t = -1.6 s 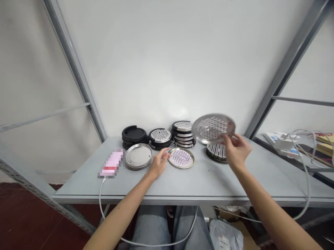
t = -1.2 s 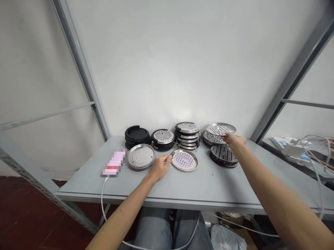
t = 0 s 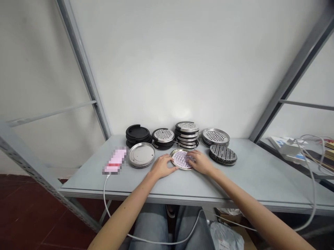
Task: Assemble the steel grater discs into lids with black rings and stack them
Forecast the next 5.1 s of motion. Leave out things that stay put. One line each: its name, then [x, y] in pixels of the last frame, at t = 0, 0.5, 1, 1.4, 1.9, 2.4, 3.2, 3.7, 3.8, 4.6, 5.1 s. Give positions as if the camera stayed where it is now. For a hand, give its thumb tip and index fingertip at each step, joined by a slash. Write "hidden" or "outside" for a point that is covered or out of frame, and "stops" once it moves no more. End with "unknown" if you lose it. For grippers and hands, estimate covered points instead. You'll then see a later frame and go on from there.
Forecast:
lilac grater disc: [182, 159] [181, 168] [182, 169] [182, 172] stops
gold metal tray: [182, 160] [181, 168] [182, 170] [182, 172] stops
left hand: [178, 167]/[176, 161] [169, 160]/[173, 154] [170, 160]/[175, 158] [171, 162]/[176, 160] [171, 162]/[175, 161] [171, 162]/[175, 161] [171, 162]/[176, 160] [171, 162]/[175, 160] [171, 161]/[175, 160] [171, 162]/[174, 158] [172, 162]/[173, 152]
right hand: [188, 158]/[186, 156] [185, 156]/[182, 157] [182, 156]/[180, 158] [184, 159]/[181, 158] [184, 162]/[183, 162] [184, 162]/[181, 163] [184, 162]/[181, 164] [184, 162]/[181, 162] [184, 162]/[181, 162] [183, 162]/[181, 161] [184, 162]/[183, 164]

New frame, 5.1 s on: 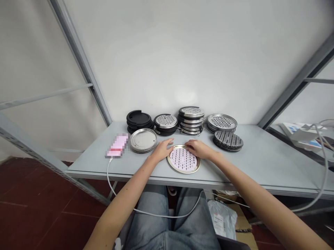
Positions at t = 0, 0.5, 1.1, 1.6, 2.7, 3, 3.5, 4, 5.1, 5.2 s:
lilac grater disc: [184, 158] [184, 155] [183, 153] [183, 145] [193, 142] [193, 141] [208, 136] [231, 130] [229, 136] [230, 136]
gold metal tray: [184, 159] [184, 156] [184, 154] [184, 155] [183, 152] stops
left hand: [173, 148]/[174, 138] [172, 146]/[176, 145] [181, 164]/[178, 139] [181, 163]/[176, 134] [182, 162]/[179, 146] [181, 162]/[179, 147] [180, 160]/[179, 148] [180, 159]/[178, 148] [181, 159]/[179, 145] [181, 160]/[179, 143]
right hand: [187, 147]/[185, 149] [190, 144]/[186, 142] [185, 144]/[184, 145] [187, 136]/[185, 137] [204, 151]/[194, 144] [203, 147]/[198, 144] [224, 138]/[219, 135] [244, 139]/[238, 137] [233, 146]/[232, 140] [229, 147]/[227, 141]

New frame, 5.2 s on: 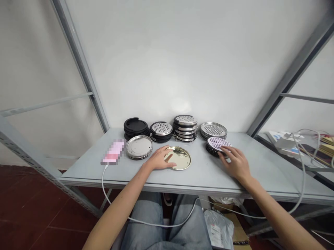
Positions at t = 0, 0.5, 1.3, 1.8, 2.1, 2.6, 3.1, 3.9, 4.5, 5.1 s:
gold metal tray: [177, 158] [176, 157] [142, 140] [140, 144] [140, 144] [139, 144] [136, 147] stops
black round plastic holder: [161, 131] [161, 131] [161, 131] [161, 131] [161, 131] [161, 131] [161, 131] [160, 128] [176, 152] [174, 153]
perforated steel lid: [161, 127] [161, 127] [161, 127] [161, 127] [161, 127] [161, 127] [161, 127] [160, 125] [176, 148] [177, 150]
left hand: [176, 167]/[174, 150] [176, 174]/[173, 144] [149, 154]/[139, 128] [147, 154]/[137, 137] [149, 154]/[138, 136] [152, 154]/[143, 135] [166, 155]/[169, 156] [164, 155]/[165, 158] [171, 159]/[173, 150] [170, 159]/[173, 153]
right hand: [219, 154]/[217, 148] [185, 154]/[182, 148] [183, 151]/[180, 147] [180, 159]/[177, 161] [179, 158]/[178, 164] [179, 157]/[178, 163] [178, 144]/[175, 140] [165, 131]/[164, 128] [184, 159]/[180, 153] [182, 161]/[178, 156]

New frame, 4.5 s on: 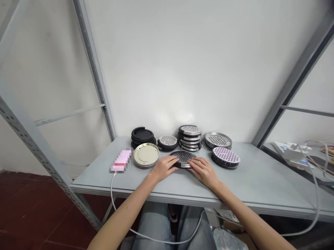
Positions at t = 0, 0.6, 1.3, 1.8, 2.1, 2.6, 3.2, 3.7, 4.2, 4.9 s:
black round plastic holder: [183, 161] [181, 162] [180, 166] [164, 157] [144, 140] [148, 133] [168, 140] [167, 143] [153, 135] [145, 133]
perforated steel lid: [183, 157] [183, 158] [198, 158] [194, 158] [189, 161] stops
left hand: [178, 168]/[179, 158] [177, 168]/[180, 162] [172, 169]/[174, 161] [156, 168]/[157, 161] [147, 154]/[147, 149] [161, 132]/[160, 132] [179, 154]/[181, 148] [156, 152]/[160, 150] [157, 144]/[155, 142] [137, 133]/[136, 131]
right hand: [191, 167]/[187, 162] [188, 170]/[184, 164] [214, 162]/[210, 159] [206, 165]/[203, 160] [194, 173]/[193, 169] [195, 172]/[193, 168] [181, 141]/[181, 148] [179, 139]/[176, 142] [163, 142]/[159, 138] [159, 134]/[156, 135]

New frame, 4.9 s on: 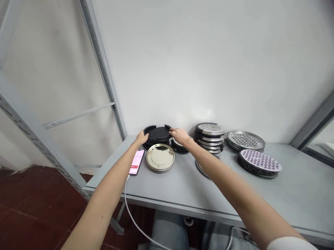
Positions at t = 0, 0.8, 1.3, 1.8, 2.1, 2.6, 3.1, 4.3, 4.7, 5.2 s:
left hand: [148, 133]/[147, 130] [147, 134]/[147, 131] [149, 133]/[145, 131] [149, 133]/[146, 131] [148, 132]/[145, 130] [152, 133]/[148, 129] [214, 183]/[203, 155] [204, 177]/[200, 162] [205, 178]/[200, 163] [204, 183]/[200, 163]
right hand: [173, 134]/[170, 136] [168, 135]/[163, 127] [160, 138]/[163, 128] [161, 139]/[163, 128] [159, 139]/[162, 127] [179, 141]/[176, 132] [215, 167]/[216, 155] [207, 179]/[205, 162] [209, 178]/[205, 164] [209, 182]/[205, 167]

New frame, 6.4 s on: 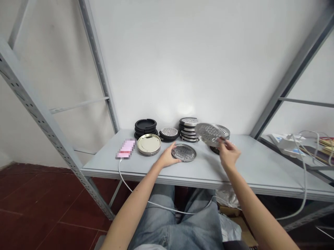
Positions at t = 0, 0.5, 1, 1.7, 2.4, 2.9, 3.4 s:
perforated steel lid: [209, 133] [221, 125] [216, 127] stops
left hand: [181, 162]/[176, 141] [181, 161]/[180, 150] [181, 161]/[181, 151] [180, 158]/[180, 153] [175, 153]/[176, 146] [169, 153]/[175, 148] [169, 153]/[175, 149]
right hand: [219, 140]/[220, 138] [224, 127]/[226, 127] [219, 129]/[224, 128] [195, 159]/[191, 154] [189, 163]/[186, 163] [186, 150]/[183, 150] [186, 152]/[185, 153]

